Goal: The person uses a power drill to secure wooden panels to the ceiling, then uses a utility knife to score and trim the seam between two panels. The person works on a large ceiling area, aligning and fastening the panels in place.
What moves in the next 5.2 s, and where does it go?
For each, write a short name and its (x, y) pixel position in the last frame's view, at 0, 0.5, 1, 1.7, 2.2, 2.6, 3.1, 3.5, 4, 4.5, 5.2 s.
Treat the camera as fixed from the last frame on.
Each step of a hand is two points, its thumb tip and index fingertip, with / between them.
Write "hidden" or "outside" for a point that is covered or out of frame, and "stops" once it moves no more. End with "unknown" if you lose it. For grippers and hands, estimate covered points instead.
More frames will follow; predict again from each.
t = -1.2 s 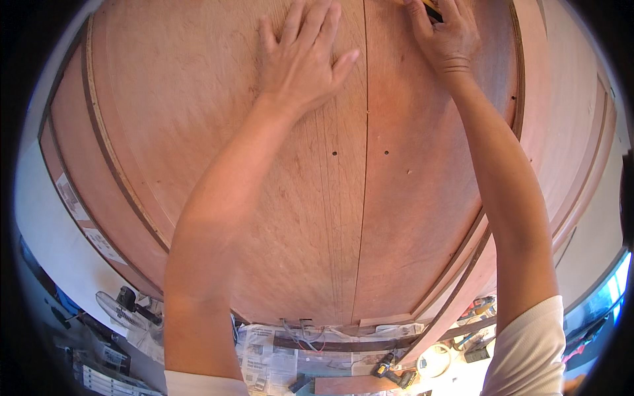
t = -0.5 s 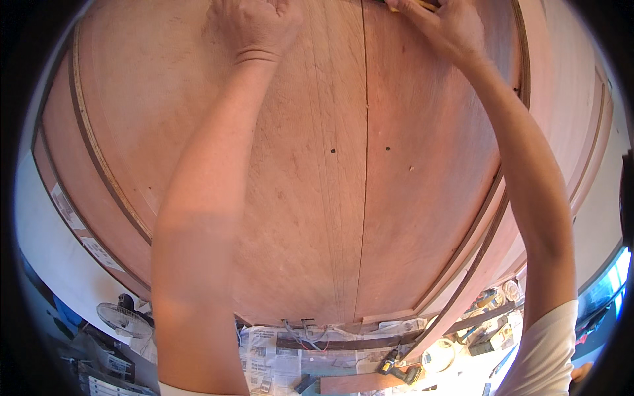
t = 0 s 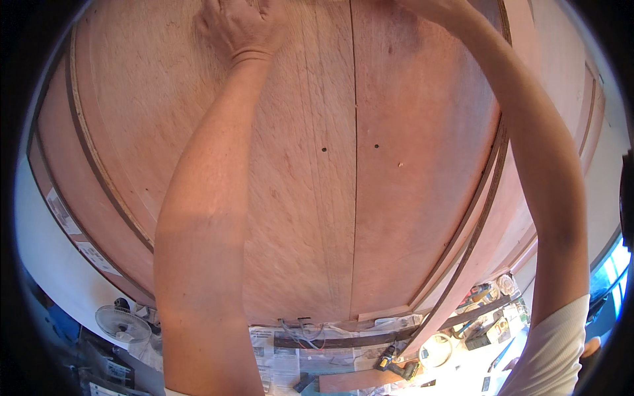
yellow and black utility knife: hidden hidden hidden (350, 1) (350, 1) (351, 1) (352, 6) (353, 10) (359, 55) (360, 77) (354, 91)
right hand: outside outside outside outside/(380, 5) outside outside/(386, 5) (361, 1)/(381, 3) (361, 7)/(389, 12) (358, 57)/(382, 54) (361, 77)/(385, 74) (351, 89)/(373, 84)

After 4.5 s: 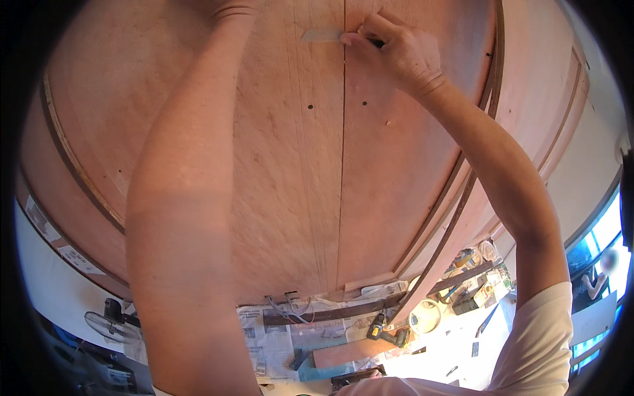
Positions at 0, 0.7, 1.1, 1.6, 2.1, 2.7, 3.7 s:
yellow and black utility knife: (347, 38) (340, 51) (340, 33) (347, 40) (345, 72) hidden (368, 43)
left hand: outside outside outside outside outside (308, 38)/outside outside
right hand: (348, 38)/(372, 36) (338, 50)/(359, 45) (345, 36)/(367, 38) (345, 44)/(372, 47) (359, 61)/(374, 63) (416, 9)/(431, 20) (361, 39)/(383, 47)

